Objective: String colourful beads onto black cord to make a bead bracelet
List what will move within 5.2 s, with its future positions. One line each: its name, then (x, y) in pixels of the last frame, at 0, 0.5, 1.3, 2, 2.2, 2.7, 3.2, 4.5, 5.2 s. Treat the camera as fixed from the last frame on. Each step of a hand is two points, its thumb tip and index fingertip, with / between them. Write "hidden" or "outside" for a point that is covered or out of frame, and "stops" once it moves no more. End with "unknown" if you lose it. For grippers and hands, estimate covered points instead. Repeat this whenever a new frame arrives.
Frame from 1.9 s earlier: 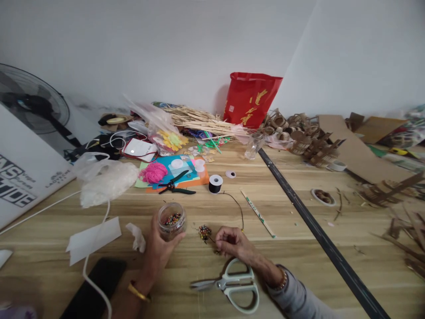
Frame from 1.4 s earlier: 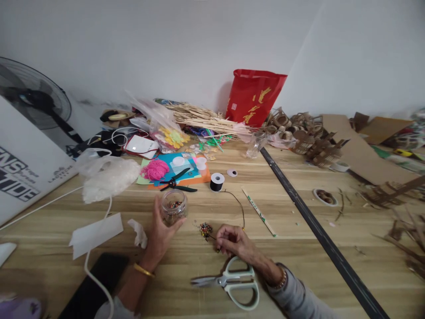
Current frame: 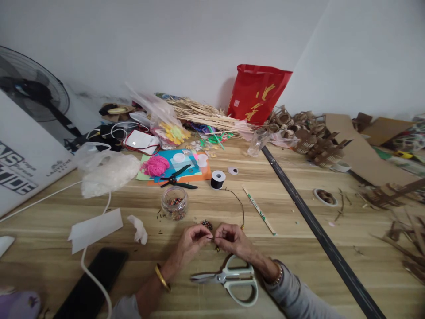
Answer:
left hand: (214, 238)/(211, 240) (212, 235)/(210, 237) (213, 235)/(214, 239) (207, 227)/(207, 234) (210, 232)/(210, 237) (208, 232)/(209, 237) (203, 233)/(206, 236) (199, 234)/(205, 234) (200, 231)/(205, 233)
right hand: (214, 241)/(218, 243) (214, 241)/(220, 243) (213, 239)/(214, 239) (215, 236)/(215, 241) (215, 235)/(215, 240) (214, 235)/(212, 238) (217, 231)/(217, 236) (217, 227)/(219, 231) (217, 227)/(220, 232)

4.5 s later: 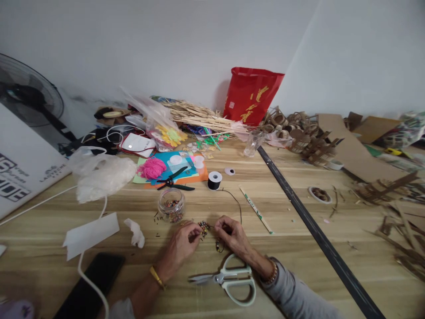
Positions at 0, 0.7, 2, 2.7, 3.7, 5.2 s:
left hand: (197, 235)/(202, 235) (198, 232)/(202, 234) (200, 228)/(202, 232) (201, 229)/(203, 233) (208, 230)/(208, 229) (209, 234)/(207, 233)

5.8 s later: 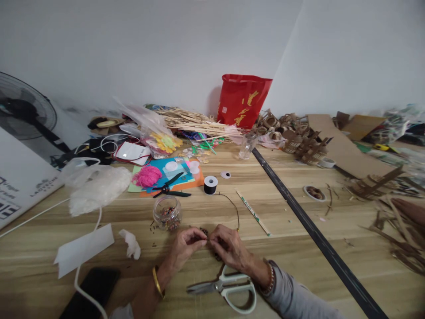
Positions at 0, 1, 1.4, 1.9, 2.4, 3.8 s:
right hand: (211, 240)/(211, 246) (210, 242)/(210, 247) (210, 243)/(211, 247) (213, 245)/(217, 250) (209, 247)/(211, 249) (207, 252)/(208, 252)

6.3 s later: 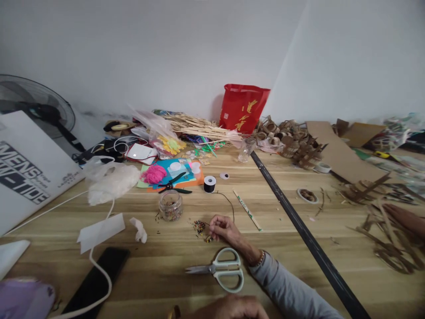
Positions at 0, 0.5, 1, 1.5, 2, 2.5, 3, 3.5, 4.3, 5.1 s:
right hand: (209, 227)/(210, 229) (220, 213)/(220, 210) (177, 187)/(173, 187) (205, 229)/(205, 226) (207, 220)/(209, 224) (206, 222)/(209, 225) (209, 219)/(211, 223) (208, 221)/(210, 222) (205, 226)/(207, 229) (205, 236)/(208, 235)

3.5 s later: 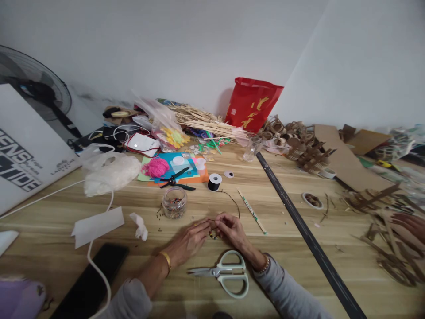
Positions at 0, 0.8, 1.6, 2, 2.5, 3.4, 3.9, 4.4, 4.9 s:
left hand: (207, 237)/(217, 232) (209, 223)/(207, 230) (205, 221)/(204, 228) (207, 225)/(206, 231) (206, 223)/(204, 229) (199, 220)/(202, 223) (201, 223)/(203, 227) (200, 224)/(202, 227) (202, 219)/(204, 222)
right hand: (215, 222)/(216, 223) (211, 227)/(213, 230) (210, 238)/(213, 236) (206, 229)/(209, 228) (207, 224)/(208, 228) (211, 223)/(211, 228) stops

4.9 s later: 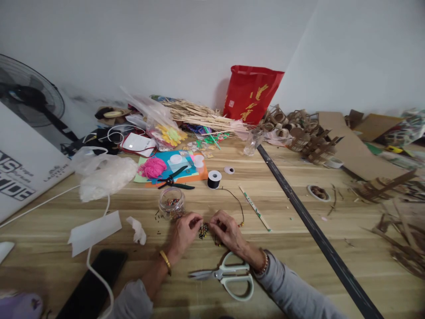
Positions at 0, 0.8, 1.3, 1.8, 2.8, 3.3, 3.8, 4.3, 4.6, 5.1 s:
left hand: (201, 220)/(204, 222) (202, 222)/(205, 223) (209, 232)/(214, 234) (207, 229)/(211, 231) (203, 223)/(205, 221) (203, 225)/(205, 225) stops

